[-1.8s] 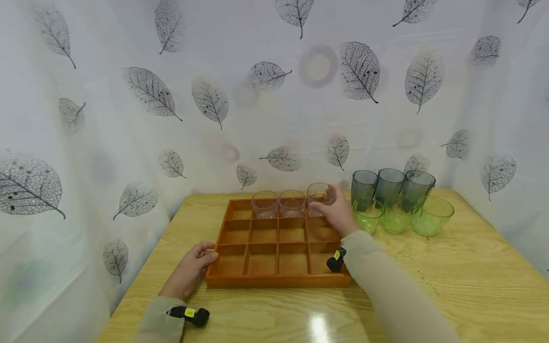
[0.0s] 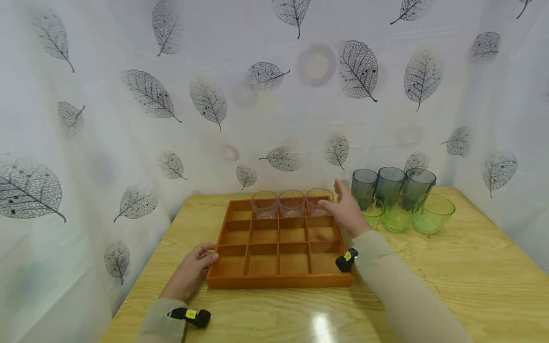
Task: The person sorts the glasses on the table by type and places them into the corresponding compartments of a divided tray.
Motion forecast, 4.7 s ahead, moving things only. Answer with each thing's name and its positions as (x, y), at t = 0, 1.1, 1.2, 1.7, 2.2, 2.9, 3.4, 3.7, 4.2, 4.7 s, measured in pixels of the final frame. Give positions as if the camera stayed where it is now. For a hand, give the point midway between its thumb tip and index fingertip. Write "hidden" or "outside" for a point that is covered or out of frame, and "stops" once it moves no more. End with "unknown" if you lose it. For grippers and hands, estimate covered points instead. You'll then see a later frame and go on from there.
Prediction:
right hand: (328, 189) (367, 178) unknown

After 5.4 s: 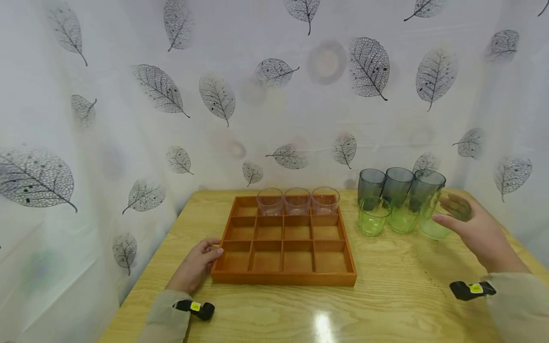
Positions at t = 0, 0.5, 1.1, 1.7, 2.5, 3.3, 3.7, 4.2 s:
green glass: (443, 215) (418, 212) (377, 210) (337, 206) (292, 208) (274, 217) (272, 219) (270, 222)
right hand: (440, 203) (416, 200) (374, 199) (335, 197) (289, 200) (272, 210) (270, 214) (269, 217)

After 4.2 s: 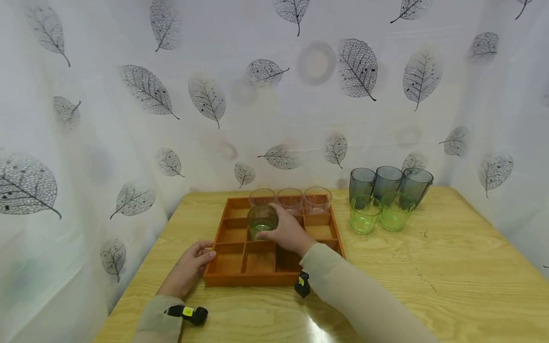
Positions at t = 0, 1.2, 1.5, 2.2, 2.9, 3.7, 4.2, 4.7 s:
right hand: (262, 218) (267, 215) (272, 212) (292, 203) (324, 194) (375, 189) (406, 193) (405, 199)

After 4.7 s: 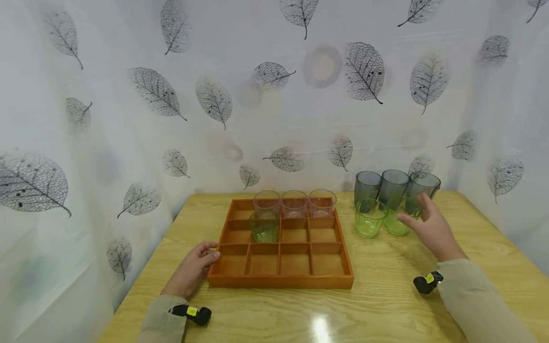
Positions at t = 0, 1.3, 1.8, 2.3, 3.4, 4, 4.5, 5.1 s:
green glass: (401, 217) (402, 217) (406, 222) (407, 224) (378, 223) (348, 217) (321, 213) (300, 217)
right hand: (412, 203) (405, 205) (408, 212) (409, 214) (379, 211) (346, 207) (319, 203) (299, 207)

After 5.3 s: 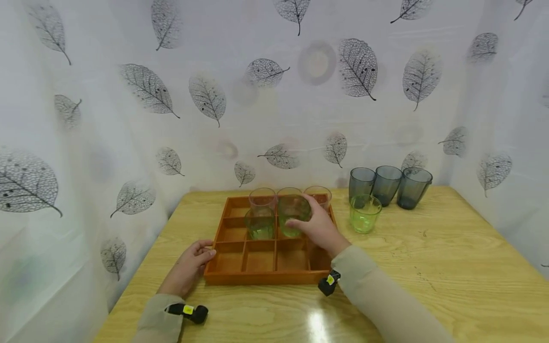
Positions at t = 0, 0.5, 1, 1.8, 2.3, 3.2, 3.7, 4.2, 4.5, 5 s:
right hand: (293, 207) (291, 213) (292, 216) (294, 215) (305, 209) (329, 199) unknown

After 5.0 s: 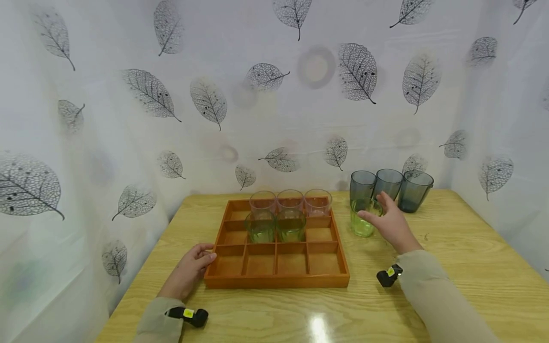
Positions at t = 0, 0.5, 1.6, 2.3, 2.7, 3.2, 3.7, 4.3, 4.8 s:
green glass: (365, 218) hidden (366, 220) (355, 216) (346, 216) (334, 216) (329, 220) (325, 223) (324, 225)

